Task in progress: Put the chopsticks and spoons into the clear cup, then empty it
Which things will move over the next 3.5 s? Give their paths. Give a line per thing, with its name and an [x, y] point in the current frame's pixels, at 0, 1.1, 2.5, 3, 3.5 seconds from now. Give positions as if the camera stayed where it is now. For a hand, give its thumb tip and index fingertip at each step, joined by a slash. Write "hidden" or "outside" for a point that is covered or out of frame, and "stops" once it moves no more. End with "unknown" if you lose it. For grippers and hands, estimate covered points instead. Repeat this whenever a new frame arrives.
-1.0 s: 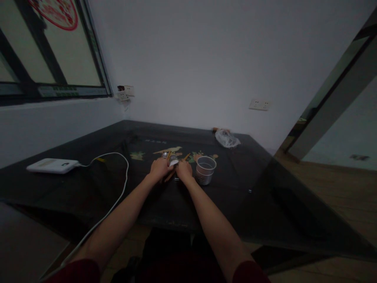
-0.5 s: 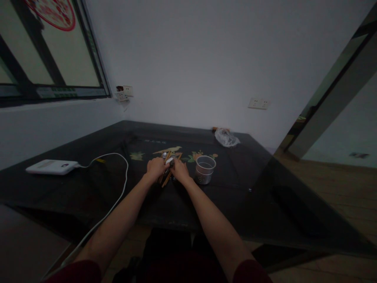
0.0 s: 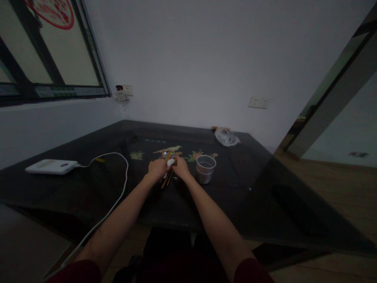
clear plastic cup: [205, 169] [205, 169] [150, 153] [144, 155] [145, 156]
left hand: [171, 166]/[164, 167] [175, 162]/[175, 161] [156, 157]/[149, 148] [149, 159]/[141, 151] [149, 161]/[141, 151]
right hand: [174, 166]/[172, 159] [173, 152]/[168, 151] [212, 174]/[208, 172] stops

